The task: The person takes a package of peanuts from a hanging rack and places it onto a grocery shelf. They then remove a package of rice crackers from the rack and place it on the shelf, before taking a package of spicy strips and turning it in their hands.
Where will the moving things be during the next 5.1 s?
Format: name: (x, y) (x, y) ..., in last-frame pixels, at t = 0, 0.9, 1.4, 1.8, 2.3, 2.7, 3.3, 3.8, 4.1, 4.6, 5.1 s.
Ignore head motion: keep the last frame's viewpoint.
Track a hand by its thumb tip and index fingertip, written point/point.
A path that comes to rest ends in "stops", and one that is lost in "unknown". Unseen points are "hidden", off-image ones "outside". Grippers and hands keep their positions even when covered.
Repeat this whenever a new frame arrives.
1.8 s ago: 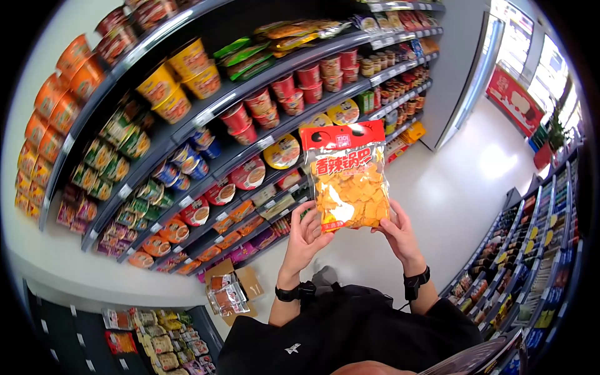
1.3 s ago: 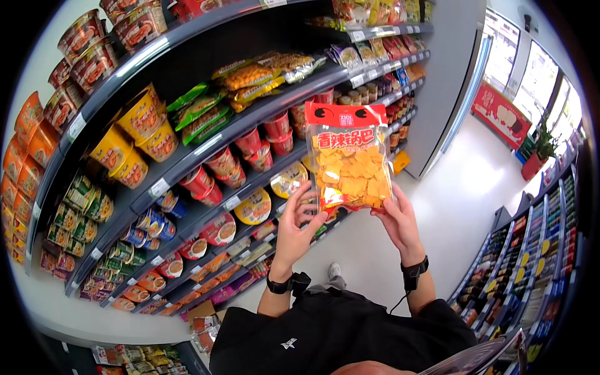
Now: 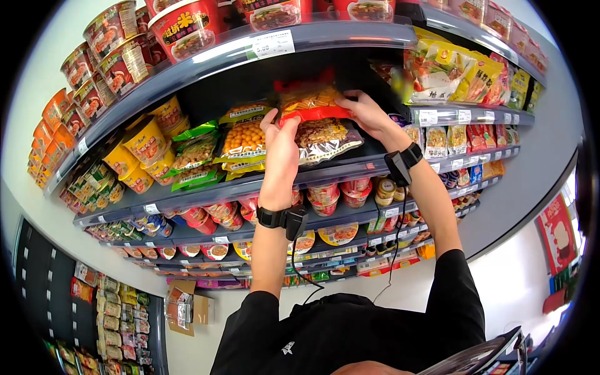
red and clear bag of rice crackers: (310, 100) (328, 120) (328, 120) (328, 120) (328, 120) hidden hidden hidden hidden hidden hidden
left hand: (295, 115)/(279, 105) (329, 142)/(321, 121) (267, 265)/(261, 248) (197, 372)/(193, 362) outside outside outside (89, 370)/(89, 366) (76, 361)/(77, 357) (73, 344)/(74, 342) (73, 313)/(74, 312)
right hand: (337, 97)/(341, 94) (369, 116)/(368, 99) (359, 235)/(334, 211) (259, 326)/(241, 317) outside outside (98, 355)/(95, 353) (85, 344)/(84, 342) (74, 342)/(73, 340) (75, 331)/(75, 329) (75, 303)/(75, 301)

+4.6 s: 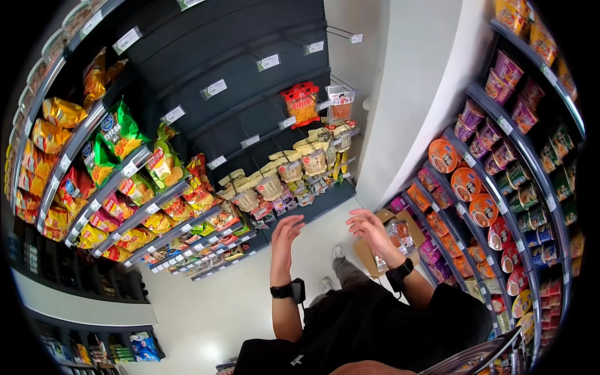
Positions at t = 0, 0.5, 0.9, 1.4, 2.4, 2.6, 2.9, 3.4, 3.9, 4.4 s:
red and clear bag of rice crackers: (302, 105) (302, 105) (302, 105) (302, 105) (310, 121) (314, 124) (319, 131) (327, 138) (328, 155) (309, 172)
left hand: (288, 220)/(296, 216) (303, 139)/(306, 140) (301, 115)/(297, 116) (296, 102)/(285, 100) (298, 104)/(297, 104) (300, 108)/(300, 109) (304, 113)/(304, 115) (308, 118)/(310, 119) (308, 132)/(310, 137) (279, 158)/(284, 159)
right hand: (359, 221)/(352, 212) (344, 141)/(340, 138) (329, 110)/(328, 107) (315, 96)/(321, 90) (319, 104)/(323, 102) (323, 103)/(328, 102) (329, 109)/(333, 107) (336, 115)/(340, 116) (336, 129)/(340, 132) (324, 156)/(323, 146)

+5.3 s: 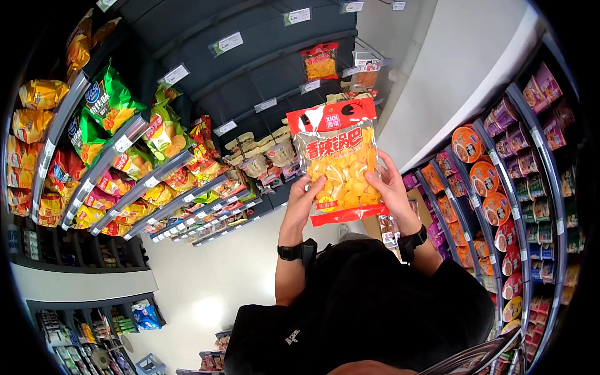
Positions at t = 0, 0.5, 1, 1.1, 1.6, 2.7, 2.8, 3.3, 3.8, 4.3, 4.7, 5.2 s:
red and clear bag of rice crackers: (338, 162) (368, 140) (383, 134) (384, 132) (391, 131) (400, 133) (399, 135) (395, 130) (395, 129) (395, 128) (395, 127) (390, 122)
left hand: (322, 176)/(326, 170) (350, 153)/(349, 148) (374, 150)/(368, 141) (375, 149)/(368, 140) (386, 148)/(375, 133) (384, 142)/(371, 131) (384, 142)/(375, 134) (385, 142)/(375, 127) (384, 142)/(375, 127) (383, 141)/(379, 131) (387, 143)/(378, 126) (382, 141)/(370, 125)
right hand: (366, 172)/(371, 149) (396, 147)/(395, 128) (407, 141)/(406, 123) (411, 141)/(416, 119) (409, 153)/(412, 130) (434, 136)/(412, 135) (431, 136)/(410, 134) (424, 134)/(411, 133) (422, 134)/(412, 132) (422, 133)/(412, 132) (423, 133)/(412, 130) (425, 132)/(426, 117)

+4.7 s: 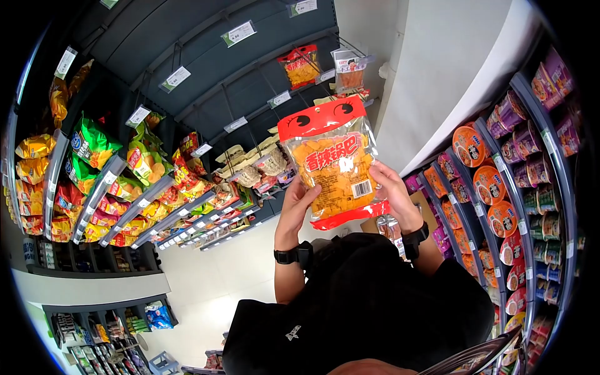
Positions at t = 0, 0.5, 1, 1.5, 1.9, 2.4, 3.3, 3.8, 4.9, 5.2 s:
red and clear bag of rice crackers: (333, 163) (321, 161) (323, 157) (341, 158) (347, 173) (343, 223) (443, 350) outside hidden hidden
left hand: (319, 185)/(314, 163) (313, 183)/(304, 162) (331, 185)/(319, 162) (330, 185)/(329, 170) (320, 190)/(311, 173) (316, 243)/(312, 226) (409, 368)/(424, 350) outside unknown
right hand: (372, 166)/(362, 160) (371, 168)/(372, 147) (340, 184)/(341, 158) (367, 172)/(353, 157) (387, 183)/(366, 174) (380, 235)/(368, 221) outside/(453, 362) outside unknown

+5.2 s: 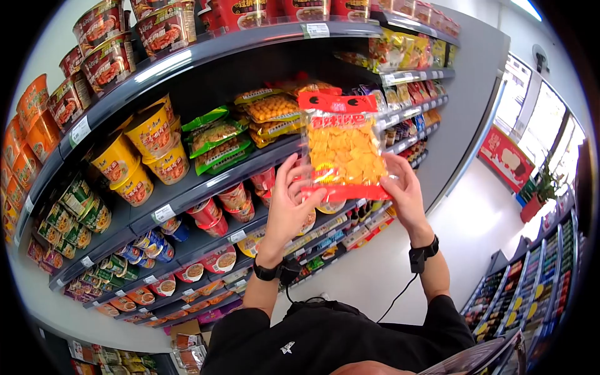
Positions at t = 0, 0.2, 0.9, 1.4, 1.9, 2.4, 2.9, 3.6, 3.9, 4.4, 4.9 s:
red and clear bag of rice crackers: (343, 147) (337, 101) (307, 70) (309, 74) (325, 78) (325, 78) (325, 78) hidden hidden hidden hidden
left hand: (323, 190)/(300, 156) (325, 135)/(310, 113) (292, 76)/(285, 73) (293, 75)/(282, 78) (330, 107)/(320, 102) (335, 290)/(317, 284) outside unknown
right hand: (383, 177)/(384, 153) (376, 119)/(373, 102) (328, 64)/(321, 61) (327, 67)/(326, 63) (375, 85)/(366, 77) (372, 221)/(349, 217) outside outside unknown

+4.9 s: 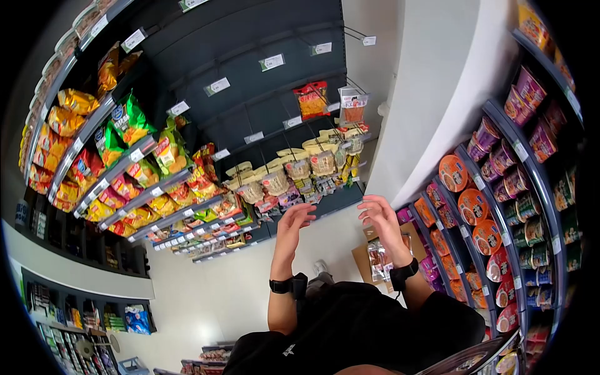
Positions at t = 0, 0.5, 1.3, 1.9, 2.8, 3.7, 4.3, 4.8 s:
red and clear bag of rice crackers: (312, 100) (312, 100) (312, 100) (312, 103) (314, 112) (329, 133) (336, 145) (333, 163)
left hand: (304, 209)/(309, 203) (292, 152)/(297, 150) (309, 115)/(308, 114) (305, 94)/(296, 94) (298, 89)/(297, 91) (309, 106)/(310, 108) (312, 114)/(315, 115) (308, 129)/(312, 133)
right hand: (370, 210)/(366, 196) (342, 158)/(339, 149) (338, 104)/(334, 98) (322, 92)/(326, 86) (326, 93)/(326, 93) (342, 104)/(341, 106) (349, 115)/(347, 118) (343, 133)/(344, 135)

